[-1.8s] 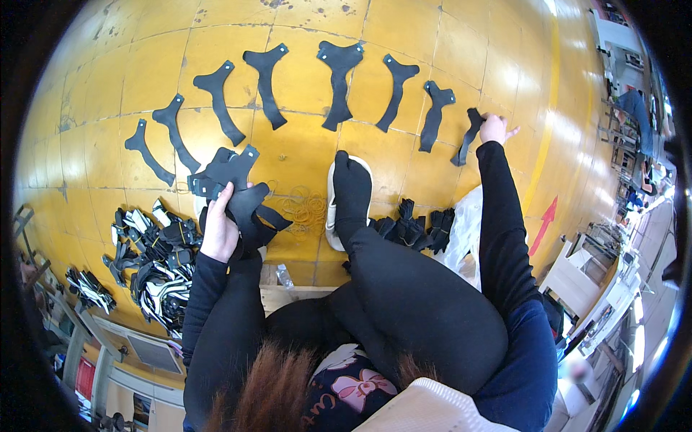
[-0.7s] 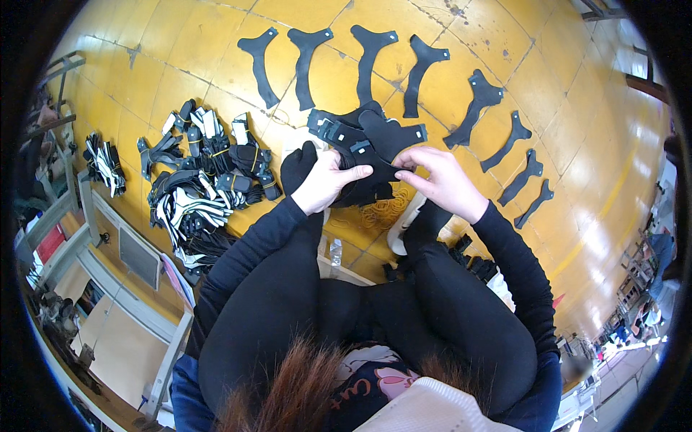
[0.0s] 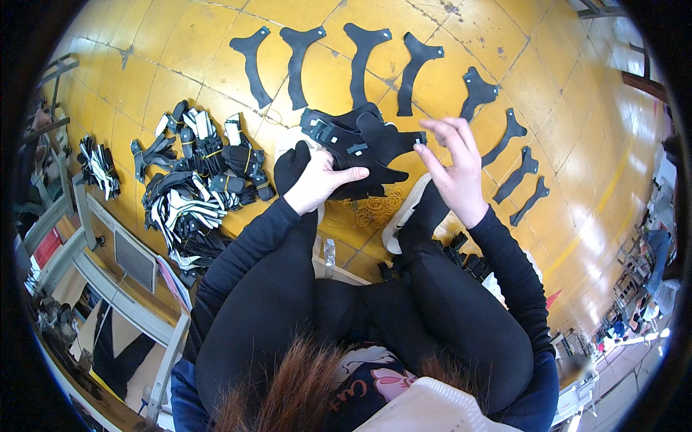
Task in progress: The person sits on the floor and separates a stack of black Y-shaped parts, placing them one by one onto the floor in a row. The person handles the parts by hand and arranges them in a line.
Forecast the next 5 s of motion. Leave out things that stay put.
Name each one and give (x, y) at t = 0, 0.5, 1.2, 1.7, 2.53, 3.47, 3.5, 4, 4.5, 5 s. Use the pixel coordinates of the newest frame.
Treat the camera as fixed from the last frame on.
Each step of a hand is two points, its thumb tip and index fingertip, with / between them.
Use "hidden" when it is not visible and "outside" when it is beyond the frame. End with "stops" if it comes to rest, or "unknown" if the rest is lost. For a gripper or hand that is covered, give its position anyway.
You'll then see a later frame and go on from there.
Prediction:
stack of black Y-shaped parts: (355, 149) (348, 144) (361, 158) (362, 159) (376, 197) (387, 187) (385, 188) (354, 143) (347, 133) (351, 139)
black Y-shaped part: hidden hidden hidden hidden hidden (439, 129) (452, 122) (403, 165) (409, 157) (429, 145)
left hand: (366, 173)/(366, 154) (365, 170)/(363, 147) (380, 191)/(373, 177) (376, 193)/(374, 180) (377, 217)/(386, 198) (378, 220)/(397, 192) (376, 220)/(395, 192) (362, 172)/(364, 136) (361, 159)/(358, 127) (363, 161)/(362, 135)
right hand: (423, 144)/(424, 126) (420, 172)/(420, 163) (387, 173)/(387, 166) (387, 184)/(388, 179) (390, 169)/(395, 164) (457, 111)/(459, 103) (469, 103)/(471, 94) (421, 166)/(419, 159) (420, 171)/(423, 161) (448, 149)/(450, 120)

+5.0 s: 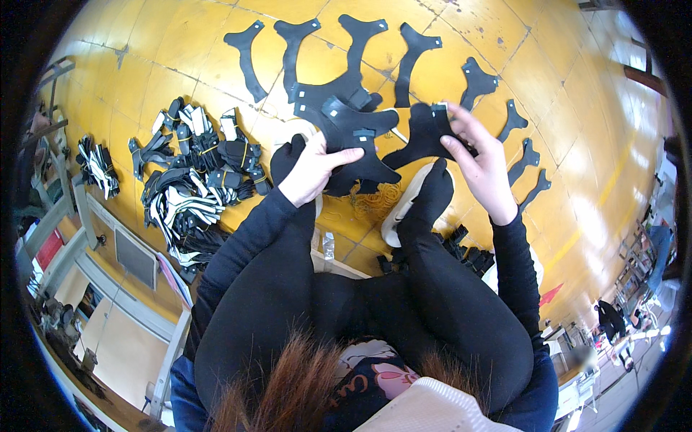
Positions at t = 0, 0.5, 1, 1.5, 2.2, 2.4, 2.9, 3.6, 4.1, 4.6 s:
stack of black Y-shaped parts: (346, 132) (349, 134) (329, 134) (334, 130) (335, 129) (338, 131) (337, 128) (332, 132) (279, 122) (227, 159)
black Y-shaped part: (426, 136) (415, 164) (441, 187) (441, 199) (467, 176) (502, 153) (492, 70) (446, 16) outside (233, 48)
left hand: (359, 153)/(358, 128) (366, 160)/(364, 133) (341, 148)/(341, 124) (342, 150)/(341, 126) (343, 150)/(343, 126) (344, 151)/(343, 126) (350, 150)/(349, 128) (347, 153)/(346, 132) (292, 135)/(291, 120) (241, 163)/(237, 148)
right hand: (445, 140)/(447, 111) (422, 177)/(420, 154) (457, 203)/(451, 179) (457, 212)/(443, 199) (486, 187)/(486, 173) (510, 169)/(514, 156) (514, 76)/(514, 61) (472, 23)/(479, 14) outside (234, 21)/(225, 20)

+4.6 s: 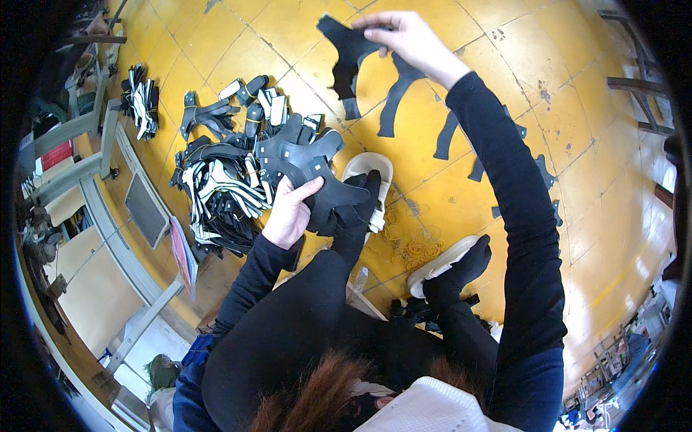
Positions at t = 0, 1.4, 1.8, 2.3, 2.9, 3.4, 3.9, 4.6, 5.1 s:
stack of black Y-shaped parts: (305, 167) (338, 149) (343, 145) (337, 137) (344, 139) (339, 145) (357, 147) (351, 145) (346, 145)
black Y-shaped part: (348, 56) (462, 33) stops
black Y-shaped part: hidden hidden (379, 165) (382, 171) (387, 158) (390, 163) (431, 170) (430, 146) (401, 110)
left hand: (320, 179)/(318, 161) (350, 165)/(348, 140) (359, 160)/(356, 139) (355, 152)/(362, 138) (370, 173)/(372, 163) (362, 168)/(364, 155) (368, 177)/(374, 165) (366, 174)/(371, 163) (361, 175)/(367, 158)
right hand: (368, 33)/(356, 25) (409, 150)/(396, 141) (405, 159)/(396, 148) (411, 174)/(409, 168) (410, 160)/(405, 149) (417, 168)/(414, 159) (444, 156)/(443, 150) (450, 142)/(443, 135) (422, 110)/(415, 101)

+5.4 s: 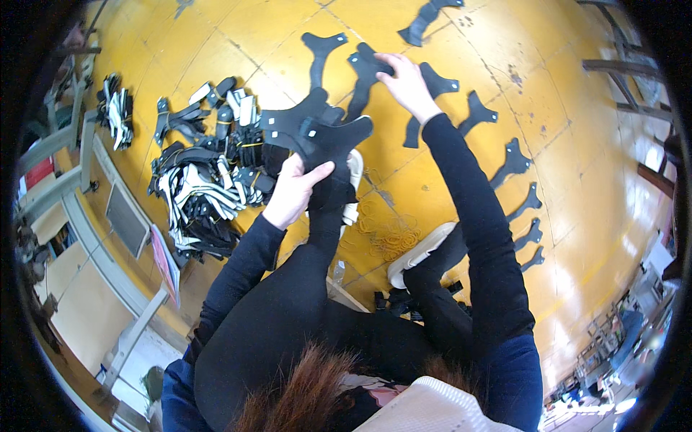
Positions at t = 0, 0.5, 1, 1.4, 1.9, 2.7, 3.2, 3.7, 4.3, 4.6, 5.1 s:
stack of black Y-shaped parts: (314, 135) (307, 140) (324, 142) (328, 148) (334, 146) (323, 144) (319, 141) (331, 141) (331, 148) (330, 178) (336, 179)
black Y-shaped part: (337, 140) (333, 143) (408, 160) (464, 134) (472, 123) stops
black Y-shaped part: hidden hidden hidden hidden (362, 155) (370, 151) (371, 150) (513, 252) (465, 242) stops
left hand: (330, 167)/(332, 147) (330, 171)/(330, 153) (344, 172)/(346, 158) (344, 176)/(344, 162) (350, 177)/(356, 164) (351, 181)/(353, 162) (344, 177)/(346, 158) (346, 167)/(342, 142) (338, 164)/(332, 172) (325, 180)/(328, 169) (321, 182)/(330, 168)
right hand: (381, 73)/(378, 54) (350, 159)/(349, 147) (424, 148)/(419, 137) (479, 131)/(477, 120) (463, 115)/(461, 107) (393, 149)/(389, 140) (391, 156)/(386, 147) (480, 243)/(479, 233) (448, 226)/(449, 222) stops

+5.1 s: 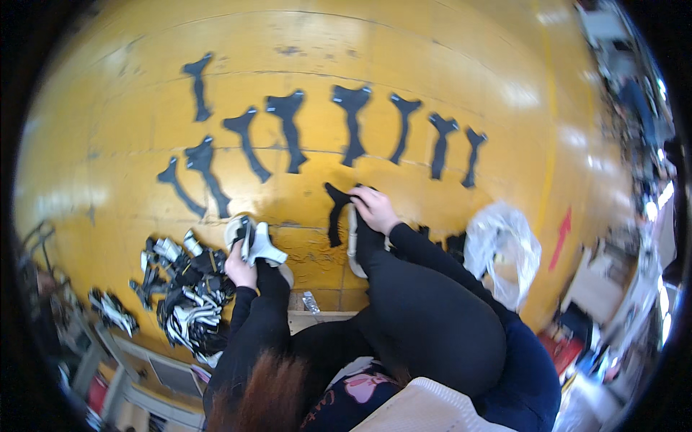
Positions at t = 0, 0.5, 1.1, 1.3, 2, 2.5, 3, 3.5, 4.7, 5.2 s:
stack of black Y-shaped parts: (253, 242) (206, 213) (232, 203) (237, 201) (241, 208) (236, 211) (233, 211) (246, 220) (226, 225) (213, 226)
black Y-shaped part: (337, 207) (313, 117) (260, 59) stops
black Y-shaped part: hidden hidden hidden hidden (233, 109) (238, 171) (233, 166) (228, 171) (249, 195) (250, 181)
black Y-shaped part: hidden hidden hidden hidden hidden hidden hidden hidden (230, 224) (215, 227)
left hand: (246, 252)/(243, 239) (228, 219)/(228, 210) (256, 221)/(254, 207) (259, 222)/(258, 219) (258, 220)/(259, 217) (252, 220)/(255, 209) (213, 216)/(233, 198) (220, 215)/(242, 198) (238, 219)/(236, 206) (223, 219)/(221, 208)
right hand: (354, 200)/(352, 194) (337, 105)/(328, 104) (290, 29)/(288, 23) (241, 112)/(235, 108) (231, 85)/(229, 82) (245, 187)/(250, 179) (240, 178)/(242, 171) (241, 185)/(238, 181) (250, 197)/(259, 186) (259, 184)/(267, 173)

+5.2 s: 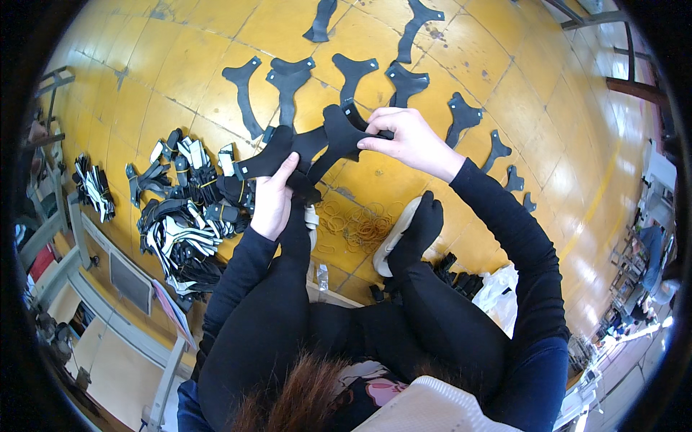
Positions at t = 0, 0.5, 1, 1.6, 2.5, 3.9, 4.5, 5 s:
stack of black Y-shaped parts: (277, 158) (285, 162) (297, 161) (312, 170) (350, 193) (363, 83) stops
black Y-shaped part: (344, 134) (468, 62) (479, 59) stops
black Y-shaped part: (270, 158) (272, 162) (283, 163) (301, 167) (354, 119) (427, 17) stops
left hand: (295, 157)/(295, 143) (298, 163)/(302, 148) (306, 169)/(316, 162) (322, 175)/(329, 163) (341, 199)/(350, 181) (323, 121)/(320, 105) (273, 183)/(268, 177) (264, 185)/(257, 182)
right hand: (366, 146)/(374, 138) (485, 70)/(482, 55) (520, 50)/(524, 38) (333, 152)/(326, 136) (376, 98)/(372, 90) (474, 171)/(472, 156) (411, 278)/(415, 255) (398, 241)/(405, 236)

